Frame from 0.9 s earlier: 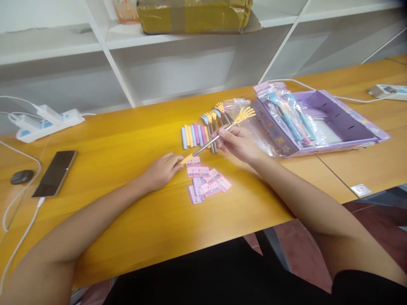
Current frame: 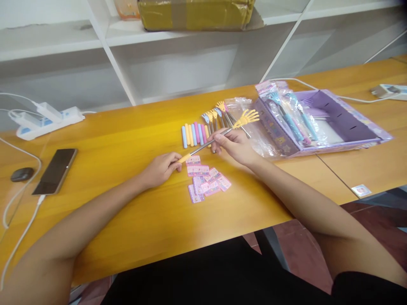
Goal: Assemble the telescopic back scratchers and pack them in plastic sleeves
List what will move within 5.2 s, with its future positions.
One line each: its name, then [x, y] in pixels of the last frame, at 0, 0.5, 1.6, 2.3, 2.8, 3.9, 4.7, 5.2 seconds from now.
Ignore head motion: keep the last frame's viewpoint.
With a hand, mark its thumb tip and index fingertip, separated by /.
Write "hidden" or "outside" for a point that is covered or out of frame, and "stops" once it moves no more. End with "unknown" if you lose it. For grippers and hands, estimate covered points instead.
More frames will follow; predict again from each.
yellow claw with telescopic metal rod: [229, 130] [222, 135] [213, 139] [212, 139] [211, 137] [202, 79] [198, 90] [196, 96]
yellow handle grip: [181, 160] [180, 161] [183, 163] [181, 162] [180, 161] [129, 94] [139, 100] [149, 104]
left hand: [180, 163]/[180, 166] [180, 163]/[180, 166] [186, 166]/[177, 173] [185, 165]/[176, 173] [185, 164]/[177, 173] [143, 99]/[138, 98] [152, 102]/[152, 98] [163, 106]/[159, 102]
right hand: [215, 136]/[210, 143] [206, 142]/[202, 151] [230, 119]/[209, 133] [221, 127]/[204, 137] [220, 125]/[202, 137] [228, 78]/[209, 81] [221, 87]/[201, 96] [210, 96]/[193, 99]

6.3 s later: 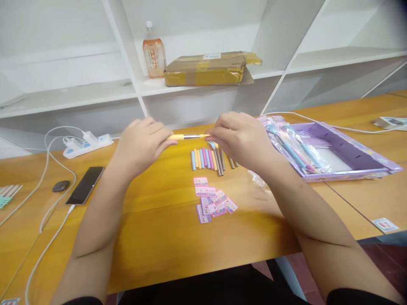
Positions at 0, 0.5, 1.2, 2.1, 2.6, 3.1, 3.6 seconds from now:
yellow claw with telescopic metal rod: [202, 136] [216, 93] [222, 96] [204, 138] [209, 122] [217, 102] [215, 101]
yellow handle grip: [172, 137] [65, 114] [90, 114] [173, 139] [154, 129] [92, 123] [91, 122]
left hand: [178, 143]/[169, 142] [81, 110]/[83, 117] [101, 117]/[102, 116] [167, 143]/[168, 144] [146, 133]/[143, 140] [96, 128]/[87, 133] [96, 123]/[84, 132]
right hand: [207, 135]/[212, 141] [299, 74]/[298, 79] [308, 86]/[309, 83] [206, 140]/[207, 141] [227, 119]/[225, 123] [309, 94]/[296, 93] [304, 91]/[291, 94]

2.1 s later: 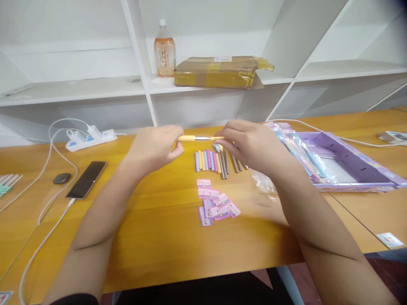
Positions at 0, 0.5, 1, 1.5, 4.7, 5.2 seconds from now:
yellow claw with telescopic metal rod: [213, 138] [219, 123] [229, 103] [227, 102] [216, 128] [212, 127]
yellow handle grip: [181, 138] [162, 126] [99, 116] [99, 115] [185, 136] [179, 136]
left hand: [175, 141]/[175, 143] [154, 130]/[150, 137] [103, 121]/[93, 126] [104, 116]/[92, 125] [181, 140]/[178, 144] [177, 141]/[176, 140]
right hand: [217, 141]/[216, 142] [239, 121]/[235, 125] [322, 102]/[308, 100] [319, 98]/[304, 100] [233, 127]/[238, 134] [261, 137]/[266, 141]

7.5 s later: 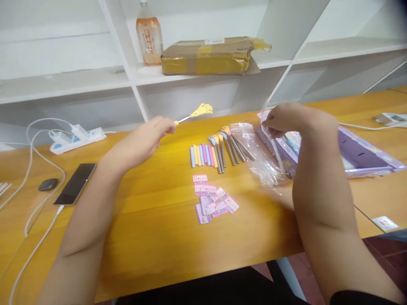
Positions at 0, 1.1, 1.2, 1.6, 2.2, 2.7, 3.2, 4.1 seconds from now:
yellow claw with telescopic metal rod: [196, 114] [215, 89] [214, 89] [229, 64] [195, 132] [177, 123] [143, 102] [128, 97]
yellow handle grip: [173, 125] [196, 128] [196, 126] [244, 109] [229, 142] [212, 137] [196, 126] [175, 126]
clear plastic sleeve: hidden [173, 99] [174, 100] [97, 75] [81, 78] [115, 86] [117, 97] [148, 106]
left hand: [164, 138]/[171, 135] [203, 142]/[197, 148] [204, 144]/[198, 149] [142, 94]/[147, 107] [121, 84]/[128, 96] [179, 118]/[173, 117] [139, 91]/[141, 99] [184, 121]/[180, 123]

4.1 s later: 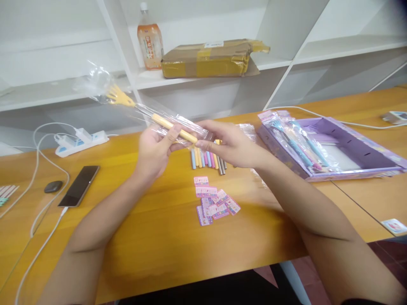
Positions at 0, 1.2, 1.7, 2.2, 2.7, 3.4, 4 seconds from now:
yellow claw with telescopic metal rod: [128, 102] [158, 98] [166, 156] [173, 162] [174, 163] [179, 172] [186, 172]
yellow handle grip: [174, 129] [187, 138] [177, 187] [181, 192] [183, 195] [184, 205] [189, 205]
clear plastic sleeve: [148, 110] [162, 104] [170, 163] [175, 168] [177, 169] [180, 175] [187, 179]
pink label card: [201, 180] [201, 180] [201, 180] [201, 180] [205, 182] [179, 157] [194, 134]
left hand: [183, 124]/[179, 126] [201, 154]/[195, 137] [163, 119]/[161, 125] [173, 130]/[167, 132] [173, 129]/[168, 134] [180, 126]/[181, 139] [189, 150]/[187, 142]
right hand: [195, 144]/[188, 134] [197, 143]/[194, 133] [184, 193]/[184, 192] [210, 202]/[214, 187] [206, 196]/[211, 184] [184, 161]/[192, 160] [190, 141]/[188, 136]

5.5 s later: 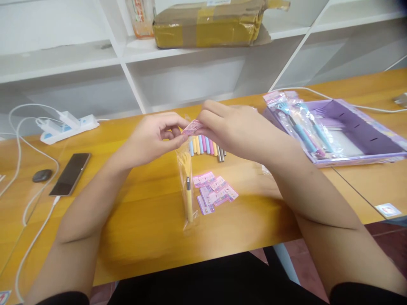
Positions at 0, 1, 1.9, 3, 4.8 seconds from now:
yellow claw with telescopic metal rod: [186, 169] [190, 169] [188, 171] [173, 147] [306, 112]
yellow handle grip: [189, 206] [188, 209] [190, 209] [179, 180] [319, 136]
clear plastic sleeve: [187, 178] [189, 178] [189, 181] [174, 150] [311, 122]
pink label card: [193, 127] [193, 128] [190, 138] [164, 111] [294, 93]
left hand: [190, 139]/[193, 134] [189, 139]/[198, 124] [189, 148]/[201, 116] [172, 118]/[167, 105] [150, 104]/[152, 97]
right hand: [199, 131]/[199, 130] [196, 114]/[206, 126] [186, 140]/[194, 137] [176, 177]/[183, 171] [299, 92]/[300, 94]

